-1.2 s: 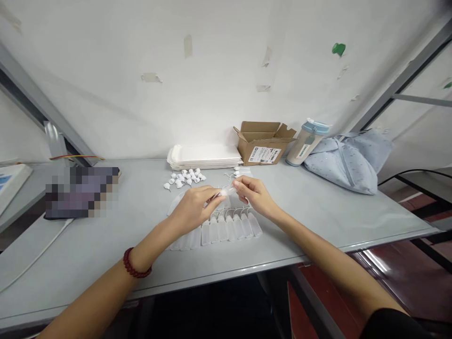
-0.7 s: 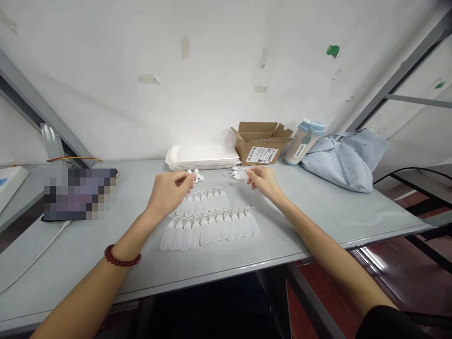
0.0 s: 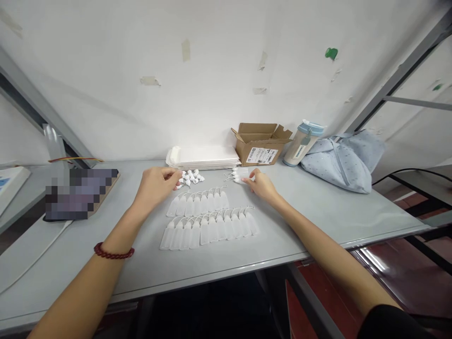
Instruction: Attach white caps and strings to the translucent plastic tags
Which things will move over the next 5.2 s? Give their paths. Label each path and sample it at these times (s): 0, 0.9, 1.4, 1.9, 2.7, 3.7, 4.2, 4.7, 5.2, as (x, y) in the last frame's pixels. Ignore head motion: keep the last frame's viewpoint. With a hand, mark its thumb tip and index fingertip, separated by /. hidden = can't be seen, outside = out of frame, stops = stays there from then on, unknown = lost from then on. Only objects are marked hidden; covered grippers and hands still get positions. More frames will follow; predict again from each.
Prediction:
translucent dropper bottle with tether: (224, 200) (226, 200) (226, 201) (229, 186) (220, 193) (228, 196) stops
white needle cap: hidden (177, 185) (175, 186) (173, 189) (211, 184) (218, 193) (220, 196) stops
left hand: (182, 173)/(181, 183) (177, 187)/(181, 189) (173, 191)/(180, 189) (171, 192)/(178, 190) (216, 184)/(216, 185) (221, 195)/(222, 192) (222, 194)/(222, 201) (222, 193)/(223, 198) (223, 198)/(222, 201)
right hand: (244, 178)/(249, 178) (227, 199)/(223, 203) (227, 198)/(222, 204) (229, 191)/(224, 191) (224, 204)/(225, 203) (228, 193)/(232, 193) stops

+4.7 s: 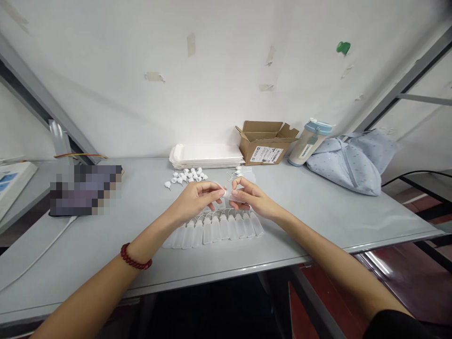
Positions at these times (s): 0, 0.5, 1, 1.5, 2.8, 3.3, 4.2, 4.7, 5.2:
left hand: (226, 192)/(226, 198) (227, 197)/(226, 201) (222, 189)/(221, 191) (222, 189)/(221, 189) (225, 186)/(225, 200) (224, 186)/(224, 200) (226, 192)/(222, 204) stops
right hand: (233, 191)/(236, 192) (232, 192)/(236, 193) (232, 192)/(233, 185) (234, 185)/(231, 184) (237, 185)/(232, 184) (235, 187)/(232, 185) (237, 182)/(238, 190) (231, 193)/(226, 191) (233, 189)/(230, 198)

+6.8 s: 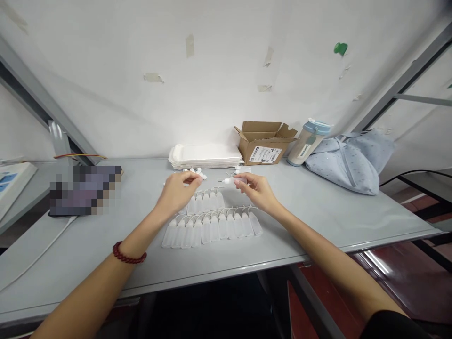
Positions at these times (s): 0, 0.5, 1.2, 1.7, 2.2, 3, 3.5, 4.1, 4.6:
translucent dropper bottle with tether: (234, 181) (244, 181) stops
white needle cap: (227, 181) (236, 180) stops
translucent dropper bottle with tether: (220, 200) (220, 200) (220, 200) (220, 200) (220, 200) (223, 198) (228, 191) (225, 194) (223, 195)
white needle cap: (167, 184) (167, 184) (167, 184) (167, 185) (167, 188) (192, 186) (204, 186) (213, 188) (216, 191)
left hand: (200, 178)/(202, 182) (170, 192)/(175, 187) (163, 188)/(167, 181) (166, 187)/(168, 182) (164, 190)/(166, 189) (193, 188)/(192, 186) (209, 189)/(205, 186) (218, 190)/(215, 189) (221, 193)/(218, 193)
right hand: (235, 180)/(232, 180) (241, 180)/(240, 182) (241, 182)/(244, 182) (242, 185)/(247, 179) (236, 185)/(240, 181) (226, 201)/(219, 201) (227, 196)/(224, 196) (228, 204)/(221, 202) (231, 205)/(221, 206)

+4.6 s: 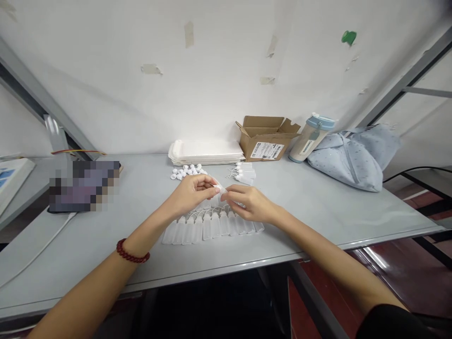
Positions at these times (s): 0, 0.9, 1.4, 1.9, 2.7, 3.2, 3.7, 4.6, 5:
white needle cap: (217, 187) (219, 197) (219, 199) (219, 189) stops
left hand: (222, 190)/(219, 190) (224, 198)/(220, 206) (224, 202)/(221, 201) (225, 188)/(222, 188) (224, 186)/(219, 198) (224, 186)/(222, 195) (224, 190)/(225, 193) (224, 187)/(223, 191) (224, 185)/(220, 198)
right hand: (232, 202)/(222, 203) (235, 194)/(231, 206) (234, 195)/(229, 206) (232, 189)/(226, 196) (232, 187)/(227, 195) (233, 186)/(229, 193) (233, 186)/(229, 194) (233, 185)/(230, 185) (232, 186)/(229, 187)

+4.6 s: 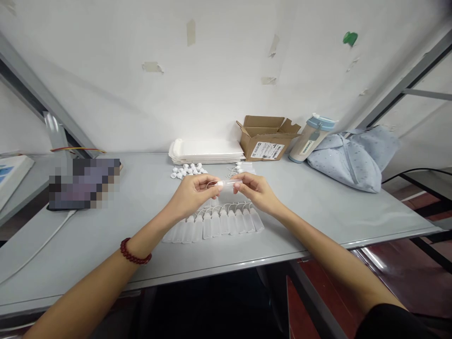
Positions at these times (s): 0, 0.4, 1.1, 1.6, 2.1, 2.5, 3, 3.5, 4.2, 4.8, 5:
translucent dropper bottle with tether: (230, 185) (228, 185) (229, 184) (229, 184) (229, 185) (230, 185) (245, 176) (247, 178) (250, 179) stops
white needle cap: (220, 185) (220, 186) (222, 184) (220, 186) (220, 188) (223, 186) (238, 176) (239, 178) (243, 179) stops
left hand: (224, 186)/(223, 189) (224, 184)/(220, 197) (224, 184)/(223, 191) (225, 185)/(222, 188) (225, 189)/(222, 199) (222, 188)/(222, 189) (175, 175)/(178, 171) (176, 177)/(182, 173) (173, 178)/(180, 175) (177, 179)/(178, 183) (176, 180)/(175, 187)
right hand: (234, 184)/(230, 184) (233, 185)/(229, 186) (235, 180)/(232, 184) (237, 177)/(236, 186) (236, 179)/(233, 185) (236, 176)/(236, 186) (246, 173)/(251, 173) (245, 181)/(249, 178) (252, 181)/(254, 180) (237, 186)/(234, 183) (232, 196)/(219, 196)

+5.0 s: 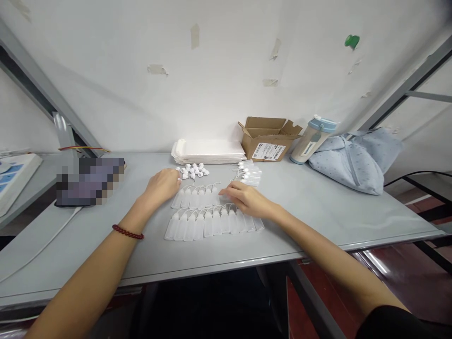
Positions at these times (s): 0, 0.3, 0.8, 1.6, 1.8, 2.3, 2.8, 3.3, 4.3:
translucent dropper bottle with tether: (215, 197) (216, 196) (223, 194) (230, 187) (231, 184) (236, 172) (234, 175) (229, 181) (229, 186)
white needle cap: hidden hidden hidden (193, 176) (196, 174) (210, 183) (213, 179) (218, 180) (218, 186)
left hand: (178, 179)/(177, 186) (177, 180)/(177, 186) (178, 181)/(177, 187) (194, 175)/(185, 182) (199, 172)/(191, 179) (219, 186)/(211, 186) (222, 183)/(215, 181) (223, 183)/(221, 183) (222, 189)/(219, 188)
right hand: (233, 196)/(220, 195) (234, 199)/(216, 201) (240, 199)/(219, 200) (235, 191)/(228, 191) (235, 189)/(229, 186) (240, 175)/(240, 171) (240, 176)/(240, 176) (237, 180)/(238, 182) (236, 178)/(240, 188)

